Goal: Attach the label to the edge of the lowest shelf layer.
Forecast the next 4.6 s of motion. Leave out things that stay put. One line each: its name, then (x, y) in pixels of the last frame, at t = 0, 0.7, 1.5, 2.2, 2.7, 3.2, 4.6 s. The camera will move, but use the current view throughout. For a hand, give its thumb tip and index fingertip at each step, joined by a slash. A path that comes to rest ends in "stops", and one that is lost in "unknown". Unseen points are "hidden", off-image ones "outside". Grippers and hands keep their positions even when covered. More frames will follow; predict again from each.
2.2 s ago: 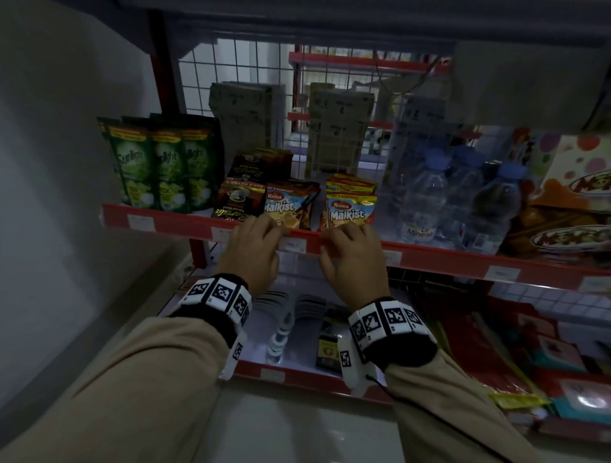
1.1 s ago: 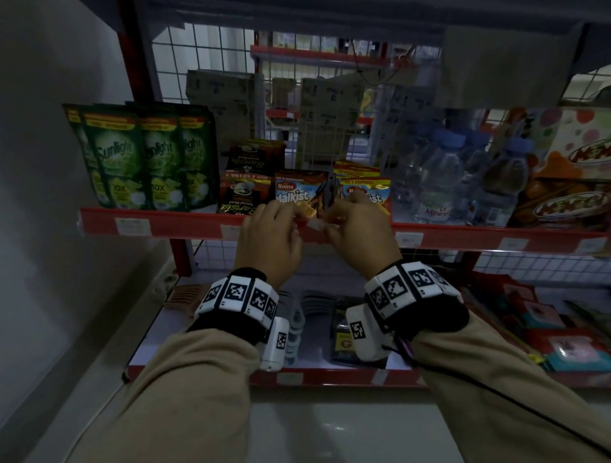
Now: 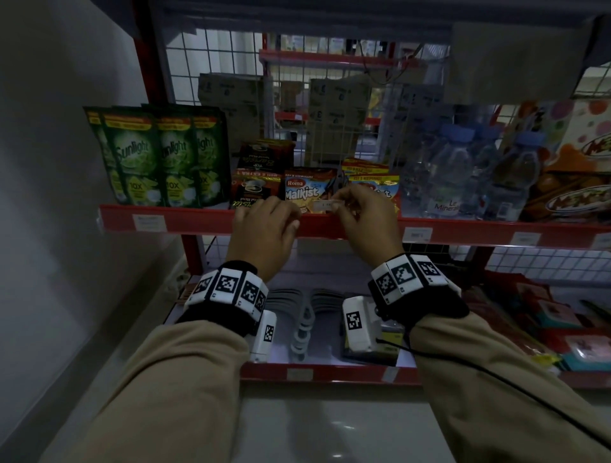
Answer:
white price label: (325, 205) (311, 223) (310, 233) stops
left hand: (295, 219)/(295, 212) (296, 221)/(293, 217) (297, 223)/(295, 221) (295, 224)/(291, 220) (336, 297)/(329, 263) (373, 398)/(376, 366) (375, 374)/(374, 362)
right hand: (330, 202)/(330, 202) (321, 219)/(321, 215) (322, 227)/(324, 223) (333, 228)/(331, 219) (378, 297)/(378, 293) (417, 396)/(412, 386) (400, 361)/(399, 359)

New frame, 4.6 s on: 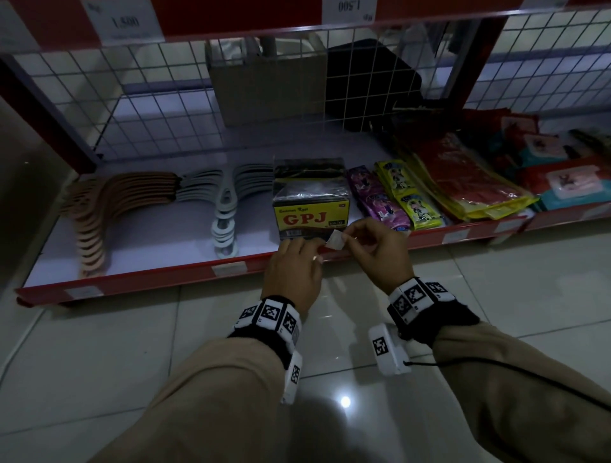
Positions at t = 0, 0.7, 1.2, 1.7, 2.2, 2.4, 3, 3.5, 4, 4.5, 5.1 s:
white price label: (336, 241) (330, 252) (317, 246) (322, 256) stops
left hand: (318, 255)/(318, 241) (315, 252)/(314, 252) (307, 259)/(303, 244) (313, 261)/(303, 254) (312, 261)/(303, 258) (311, 263)/(304, 255) (301, 265)/(303, 253) (294, 272)/(300, 252) (310, 223)/(314, 208) (279, 41)/outside (283, 54)/outside
right hand: (348, 235)/(347, 233) (336, 252)/(332, 245) (333, 241)/(325, 237) (338, 255)/(336, 247) (341, 256)/(340, 251) (340, 255)/(340, 251) (345, 256)/(343, 250) (357, 263)/(349, 254) (366, 192)/(362, 178) outside outside

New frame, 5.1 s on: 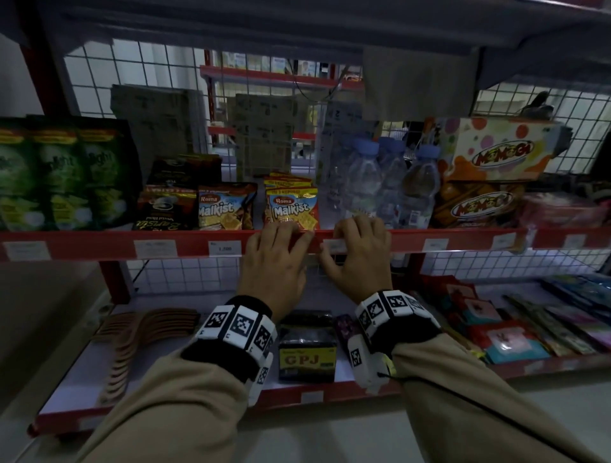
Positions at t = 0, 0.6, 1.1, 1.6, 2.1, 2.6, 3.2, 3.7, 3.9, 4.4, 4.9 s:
white price label: (334, 246) (334, 247) (331, 225) (306, 232) (300, 239) (302, 247) stops
left hand: (302, 269)/(306, 233) (304, 267)/(304, 239) (299, 240)/(301, 218) (298, 231)/(294, 230) (291, 240)/(288, 230) (288, 241)/(284, 239) (284, 243)/(282, 238) (294, 271)/(287, 239) (320, 299)/(316, 263) (365, 412)/(368, 381) (361, 418)/(363, 385)
right hand: (325, 247)/(339, 238) (331, 251)/(335, 242) (327, 221)/(327, 213) (313, 229)/(308, 224) (311, 236)/(307, 231) (318, 242)/(312, 238) (321, 244)/(317, 237) (340, 248)/(335, 242) (359, 268)/(355, 263) (394, 397)/(387, 388) (393, 418)/(383, 383)

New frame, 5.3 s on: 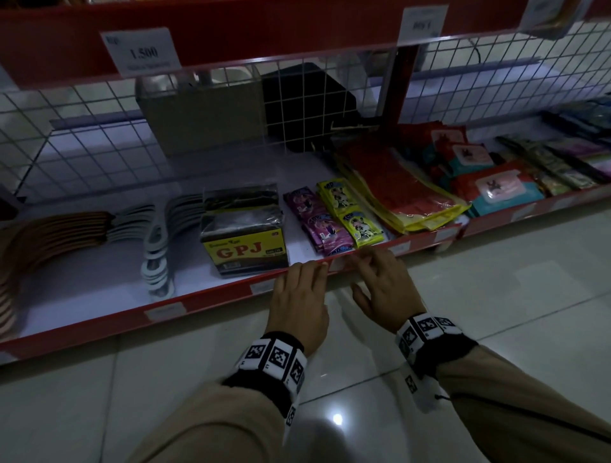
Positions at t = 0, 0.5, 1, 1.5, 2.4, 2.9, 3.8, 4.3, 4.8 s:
left hand: (325, 303)/(323, 263) (325, 297)/(326, 262) (326, 288)/(326, 265) (323, 267)/(319, 262) (331, 272)/(328, 247) (331, 273)/(330, 259) (328, 275)/(328, 262) (325, 280)/(328, 263) (327, 270)/(328, 244)
right hand: (357, 289)/(354, 260) (348, 277)/(354, 258) (349, 258)/(351, 253) (327, 268)/(328, 255) (358, 253)/(352, 250) (360, 263)/(354, 256) (367, 261)/(363, 258) (374, 271)/(367, 253) (367, 241)/(364, 217)

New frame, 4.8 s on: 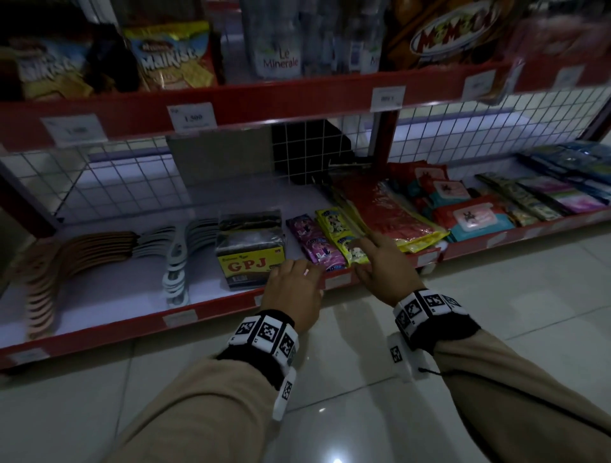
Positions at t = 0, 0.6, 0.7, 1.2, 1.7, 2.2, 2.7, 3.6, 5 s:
white price label: (388, 98) (388, 98) (388, 98) (388, 98) (391, 95) (386, 57) (345, 82) (326, 92) (322, 105)
left hand: (320, 282)/(322, 261) (311, 143)/(307, 107) (310, 139)/(305, 99) (336, 128)/(332, 78) (341, 111)/(336, 85) (334, 78)/(330, 73) (328, 81)/(323, 80) (309, 93)/(306, 85) (287, 115)/(293, 89)
right hand: (355, 259)/(352, 239) (360, 109)/(366, 84) (360, 107)/(366, 82) (359, 104)/(378, 80) (388, 102)/(387, 84) (390, 64)/(391, 49) (361, 75)/(353, 71) (345, 87)/(338, 76) (355, 108)/(351, 86)

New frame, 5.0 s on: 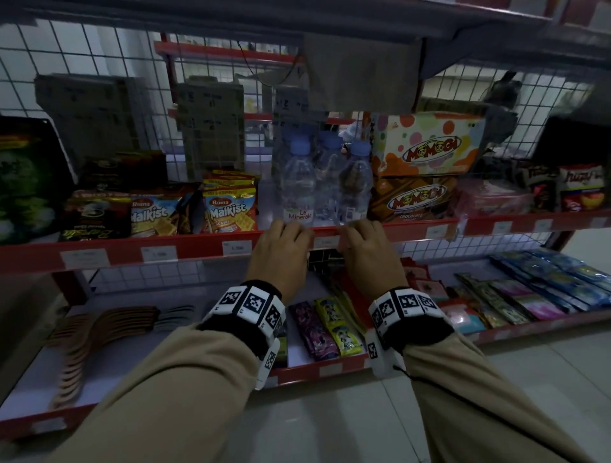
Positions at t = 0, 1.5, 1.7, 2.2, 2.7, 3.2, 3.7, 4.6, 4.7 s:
white price label: (436, 231) (436, 231) (436, 231) (437, 232) (445, 210) (444, 209) (429, 227) (431, 234) (431, 235)
left hand: (302, 253)/(307, 235) (417, 244)/(414, 223) (420, 236)/(419, 222) (428, 231)/(419, 226) (436, 215)/(420, 211) (425, 227)/(417, 217) (422, 228)/(413, 223) (419, 229)/(414, 226) (416, 232)/(416, 225)
right hand: (348, 249)/(346, 234) (427, 239)/(434, 224) (430, 238)/(437, 222) (435, 235)/(437, 226) (446, 213)/(448, 199) (453, 208)/(450, 206) (438, 225)/(434, 221) (445, 230)/(441, 225) (449, 230)/(444, 226)

